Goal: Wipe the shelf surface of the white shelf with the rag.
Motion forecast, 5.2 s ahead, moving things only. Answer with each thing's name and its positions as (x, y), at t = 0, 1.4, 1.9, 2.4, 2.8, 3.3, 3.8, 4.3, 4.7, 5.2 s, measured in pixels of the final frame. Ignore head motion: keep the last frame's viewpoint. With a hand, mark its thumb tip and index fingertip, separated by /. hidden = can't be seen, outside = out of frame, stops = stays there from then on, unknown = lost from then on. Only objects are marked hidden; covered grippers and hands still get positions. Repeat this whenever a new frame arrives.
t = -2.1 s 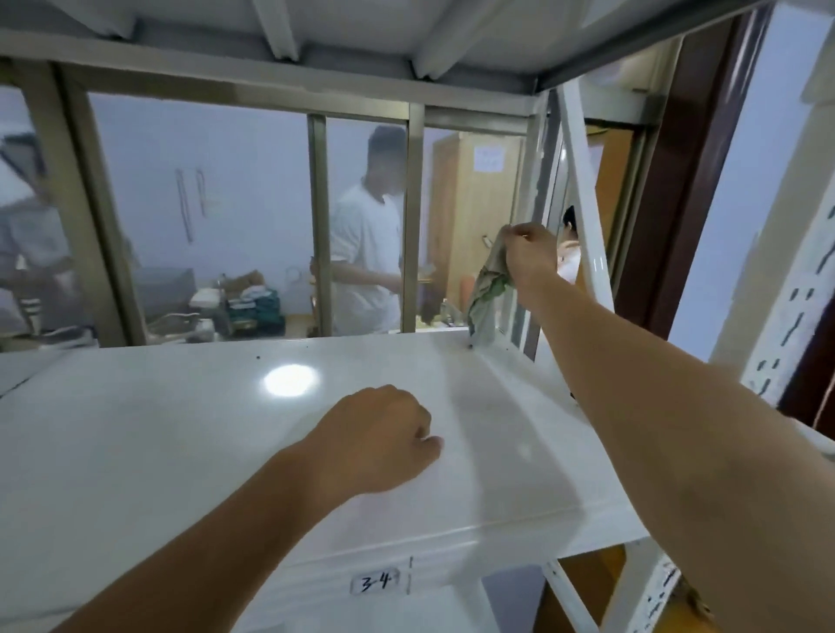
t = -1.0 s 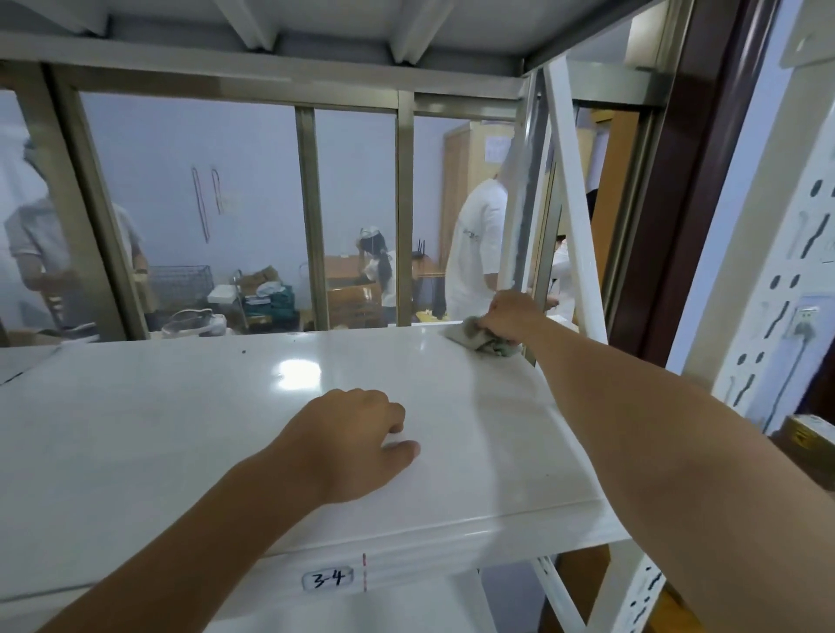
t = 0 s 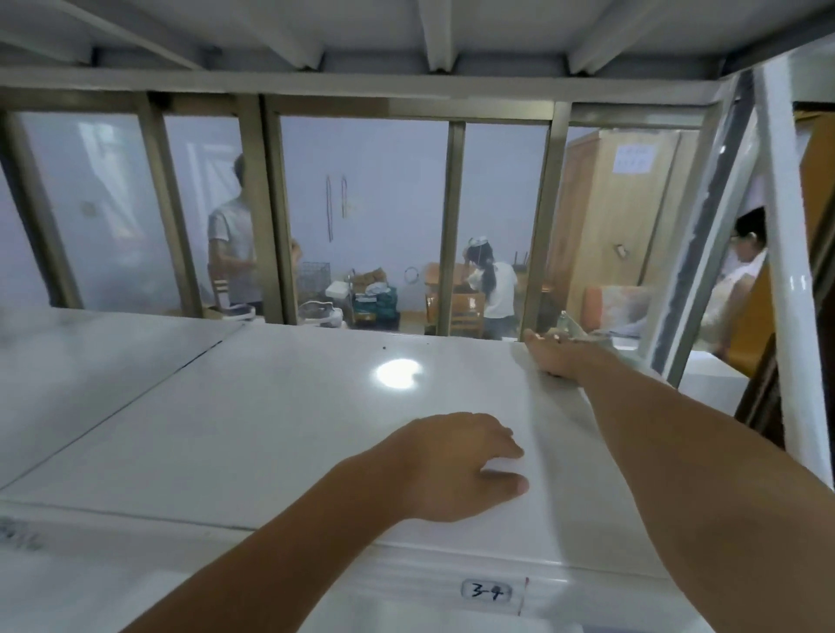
grey-green rag: (569, 330) (264, 327) (192, 321) (106, 313) (53, 307) outside outside outside outside outside
left hand: (519, 474)/(518, 439) outside outside outside outside outside outside outside outside outside
right hand: (531, 317)/(547, 334) (172, 310)/(242, 316) (102, 309)/(170, 307) (4, 299)/(87, 299) outside/(37, 296) outside outside outside outside outside

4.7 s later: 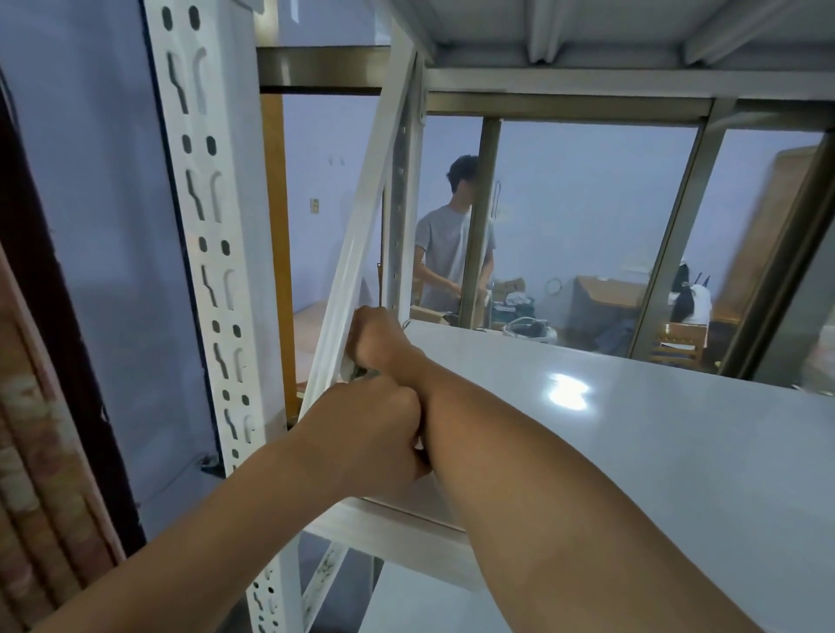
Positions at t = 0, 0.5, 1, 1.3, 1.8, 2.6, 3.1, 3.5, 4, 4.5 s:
grey-green rag: (389, 342) (356, 347) (365, 336) (375, 325) (400, 294) (396, 345) (376, 404) (350, 482) (490, 588) (610, 496)
left hand: (437, 421)/(414, 432) (452, 426)/(422, 442) (441, 442)/(399, 463) (447, 450)/(400, 464) (461, 441)/(430, 444) (457, 442)/(417, 458) (383, 344)/(397, 363) (346, 422)/(369, 432) (437, 621)/(466, 561) (577, 463)/(581, 450)
right hand: (352, 336)/(355, 344) (358, 340)/(365, 343) (370, 328)/(369, 317) (379, 298)/(393, 292) (432, 222)/(442, 217) (412, 338)/(402, 334) (369, 371)/(381, 359) (342, 459)/(356, 422) (462, 510)/(449, 503) (606, 437)/(585, 426)

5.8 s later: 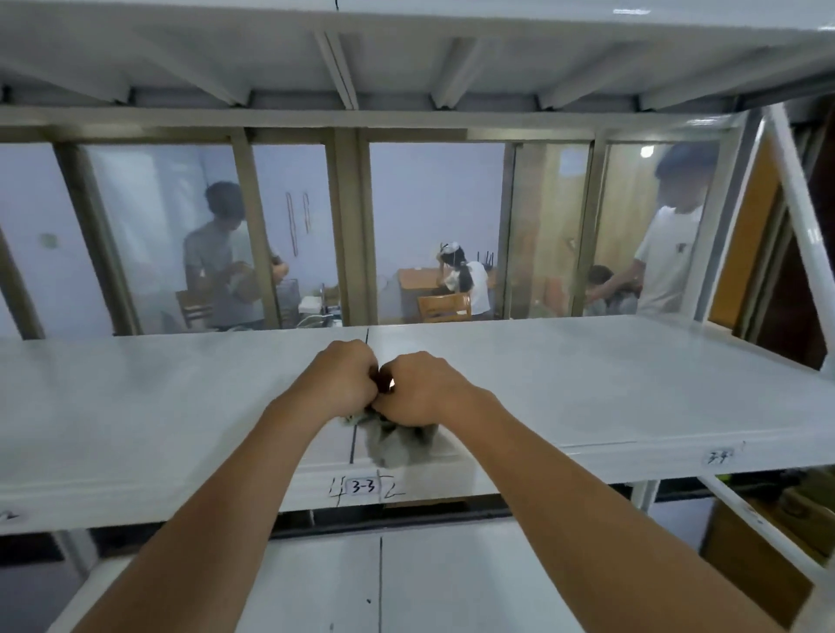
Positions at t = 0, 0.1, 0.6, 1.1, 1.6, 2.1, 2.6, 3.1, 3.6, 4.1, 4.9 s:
grey-green rag: (395, 436) (390, 437) (213, 407) (131, 365) outside outside outside (182, 347) (134, 482) (392, 328) (475, 359)
left hand: (355, 389)/(361, 397) (349, 387)/(355, 395) (168, 384)/(162, 395) outside outside outside outside outside (90, 412)/(102, 409) (227, 423)/(238, 427) (368, 423)/(382, 431)
right hand: (372, 399)/(379, 396) (358, 402)/(368, 395) (172, 387)/(173, 380) (118, 340)/(123, 339) outside outside outside (159, 333)/(163, 335) (100, 466)/(88, 464) (389, 321)/(390, 319) (463, 344)/(462, 344)

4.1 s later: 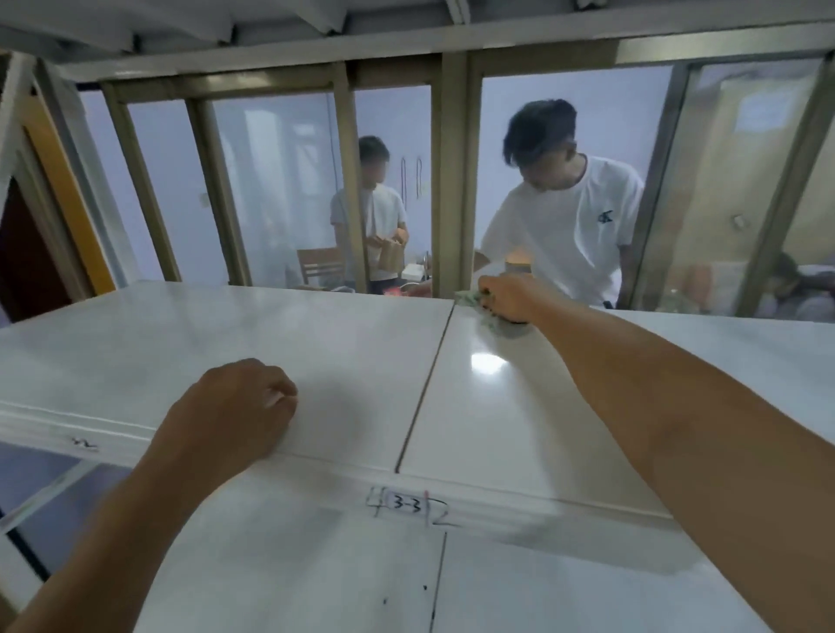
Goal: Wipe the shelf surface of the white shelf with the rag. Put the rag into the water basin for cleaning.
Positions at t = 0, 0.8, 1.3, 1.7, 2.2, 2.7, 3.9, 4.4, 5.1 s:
grey-green rag: (483, 305) (586, 359) outside (782, 343) (524, 423) outside (673, 513) (703, 498) (774, 370)
left hand: (279, 391)/(291, 398) (429, 423)/(445, 437) (618, 440)/(646, 466) (677, 464)/(668, 474) (564, 364)/(561, 379) (689, 484)/(675, 491) (607, 490)/(608, 426) (619, 380)/(626, 396) (751, 262)/(739, 209)
right hand: (480, 297)/(482, 295) (571, 337)/(571, 337) outside (777, 318)/(775, 315) (501, 370)/(502, 367) outside (633, 466)/(632, 417) (716, 399)/(704, 417) (809, 243)/(780, 275)

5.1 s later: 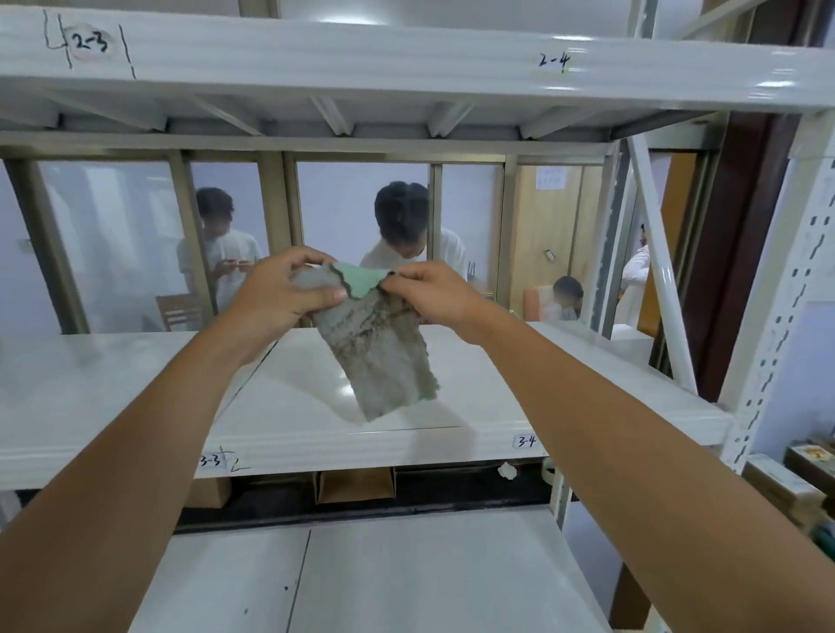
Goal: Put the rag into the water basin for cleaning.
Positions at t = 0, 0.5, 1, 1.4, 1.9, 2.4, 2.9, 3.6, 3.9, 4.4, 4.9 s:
grey-green rag: (373, 339) (354, 363) (359, 345) (367, 354) (363, 398) (372, 370) (656, 395) hidden hidden outside outside
left hand: (348, 291)/(340, 268) (331, 323)/(343, 294) (354, 284)/(352, 268) (337, 308)/(343, 294) (352, 382)/(352, 391) (360, 356)/(347, 347) (622, 351)/(623, 349) unknown
right hand: (381, 281)/(377, 296) (393, 342)/(386, 331) (370, 291)/(381, 300) (384, 310)/(382, 301) (374, 354)/(384, 379) (392, 355)/(403, 343) (698, 350)/(701, 355) unknown

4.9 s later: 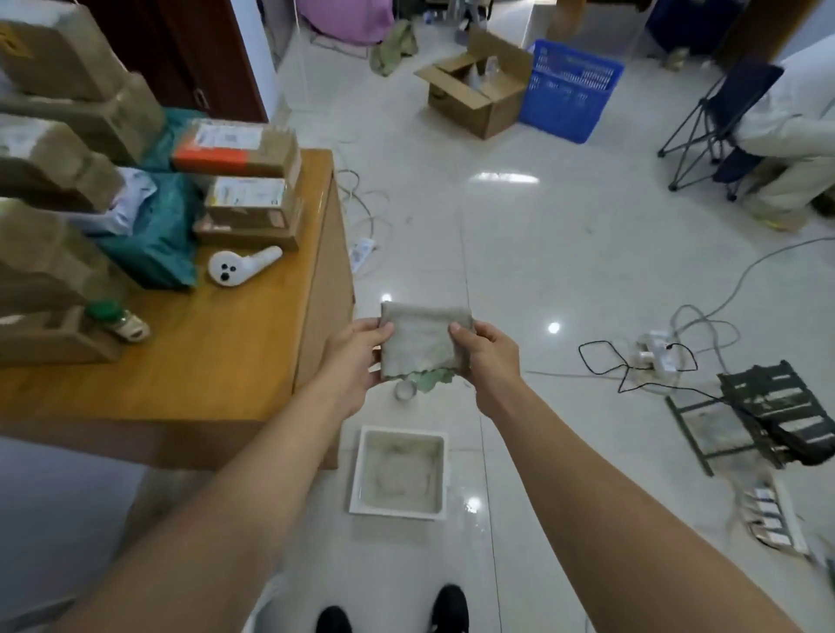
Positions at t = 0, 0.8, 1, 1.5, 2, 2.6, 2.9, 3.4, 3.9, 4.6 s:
grey-green rag: (424, 343) (399, 469) (399, 470) stops
left hand: (394, 324)/(395, 321) (385, 464)/(383, 461) (383, 465)/(382, 463) (380, 467)/(383, 465) (386, 484)/(388, 478) (391, 489)/(394, 467) (392, 486)/(394, 465) (391, 490)/(391, 477) (391, 497)/(397, 478) (390, 499)/(396, 481)
right hand: (449, 326)/(454, 325) (411, 462)/(416, 460) (413, 462)/(417, 462) (415, 467)/(417, 463) (413, 493)/(413, 487) (408, 488)/(405, 473) (403, 484)/(405, 469) (403, 485)/(405, 471) (401, 494)/(403, 478) (405, 483)/(406, 466)

